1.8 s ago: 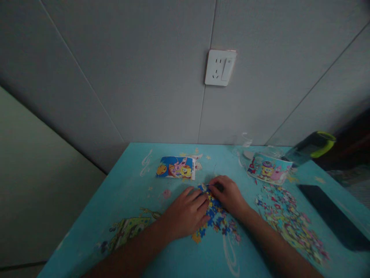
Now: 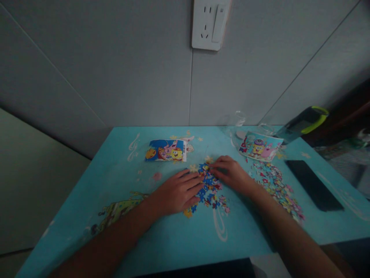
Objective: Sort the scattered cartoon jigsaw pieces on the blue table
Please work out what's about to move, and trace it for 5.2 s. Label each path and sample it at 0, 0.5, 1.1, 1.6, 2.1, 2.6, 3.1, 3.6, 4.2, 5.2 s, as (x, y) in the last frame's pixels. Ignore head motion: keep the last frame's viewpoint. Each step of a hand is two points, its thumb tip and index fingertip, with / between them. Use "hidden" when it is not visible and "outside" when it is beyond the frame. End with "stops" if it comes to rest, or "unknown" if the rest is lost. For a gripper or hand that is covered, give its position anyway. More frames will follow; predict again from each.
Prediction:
left hand: (199, 198)/(205, 186) (193, 188)/(195, 180) (197, 204)/(202, 191) (192, 192)/(196, 188) (197, 199)/(201, 196) (189, 191)/(189, 185) (188, 183)/(187, 182) (186, 178)/(186, 177) stops
right hand: (213, 170)/(209, 167) (209, 188)/(206, 187) (212, 178)/(204, 174) (209, 196)/(204, 192) (210, 182)/(204, 177) (209, 180)/(201, 171) (208, 182)/(200, 172) (213, 174)/(207, 168) (222, 163)/(219, 161) (221, 162)/(219, 160)

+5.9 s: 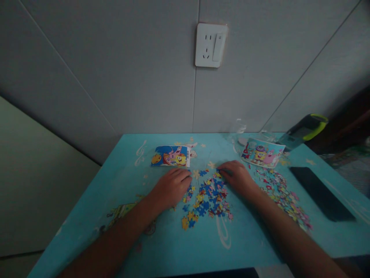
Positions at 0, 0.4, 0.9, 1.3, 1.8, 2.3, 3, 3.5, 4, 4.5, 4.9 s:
left hand: (189, 184)/(192, 181) (186, 178)/(187, 177) (192, 185)/(196, 182) (194, 188)/(197, 185) (178, 171)/(182, 168) (177, 174)/(181, 170) (180, 173)/(188, 164) (180, 172)/(187, 164) stops
right hand: (222, 172)/(218, 170) (214, 182)/(210, 182) (210, 182)/(204, 176) (200, 184)/(196, 178) (205, 177)/(202, 177) (230, 164)/(227, 163) (226, 163)/(224, 162) (227, 164)/(224, 164) (214, 182)/(213, 181) (216, 182)/(217, 182) (217, 182)/(217, 182)

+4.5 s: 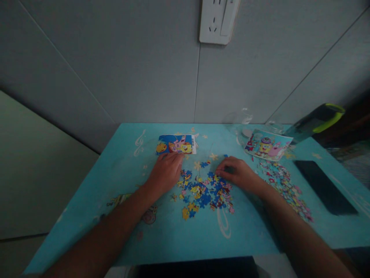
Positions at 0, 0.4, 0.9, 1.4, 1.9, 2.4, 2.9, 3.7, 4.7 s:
left hand: (181, 163)/(186, 157) (181, 163)/(186, 157) (181, 163)/(186, 158) (181, 164)/(186, 157) (184, 165)/(188, 158) (187, 167)/(191, 161) (187, 167)/(190, 162) (187, 168)/(190, 163) (191, 172)/(194, 166)
right hand: (217, 173)/(218, 174) (219, 174)/(218, 174) (220, 174)/(219, 174) (217, 179)/(216, 176) (217, 179)/(217, 177) (217, 177)/(216, 178) (207, 201)/(204, 193) (208, 200)/(202, 200) (213, 174)/(211, 172)

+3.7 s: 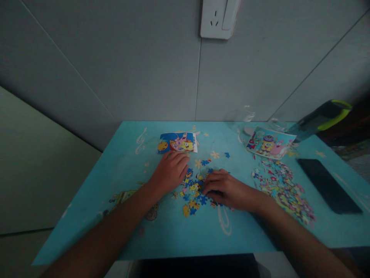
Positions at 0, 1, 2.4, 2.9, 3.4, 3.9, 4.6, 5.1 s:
small blue jigsaw piece: hidden hidden hidden (216, 168) (204, 163) stops
left hand: (188, 166)/(191, 161) (191, 170)/(195, 164) (192, 174)/(199, 170) (194, 174)/(200, 170) (195, 177)/(201, 173) (196, 177)/(201, 172) (338, 269)/(320, 247) unknown
right hand: (209, 198)/(203, 198) (214, 172)/(211, 170) (233, 156)/(231, 157) (220, 167)/(217, 167) (231, 157)/(228, 157) (229, 161)/(226, 160) (187, 174)/(191, 177) (146, 188)/(152, 188)

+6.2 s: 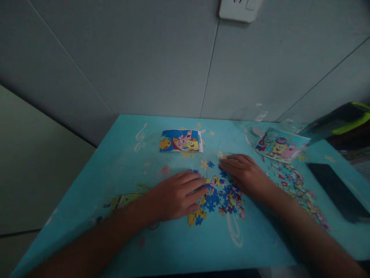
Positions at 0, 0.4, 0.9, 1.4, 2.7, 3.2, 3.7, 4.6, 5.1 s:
small blue jigsaw piece: (210, 164) (210, 164) (210, 164) (210, 164) (210, 164) (210, 164) (210, 164) (209, 159) (206, 157)
small blue jigsaw piece: hidden hidden hidden hidden (206, 189) (215, 168) (201, 153) stops
left hand: (201, 206)/(209, 192) (202, 218)/(204, 202) (201, 213)/(204, 201) (195, 197)/(201, 188) (200, 195)/(206, 190) (216, 173)/(213, 175) (200, 156)/(201, 156) (196, 166)/(203, 161) (198, 167)/(204, 161)
right hand: (232, 173)/(219, 168) (225, 200)/(221, 196) (225, 198)/(224, 199) (221, 205)/(219, 203) (225, 196)/(218, 193) (222, 174)/(215, 171) (210, 153)/(205, 154) (211, 157)/(207, 154) (209, 157)/(207, 157)

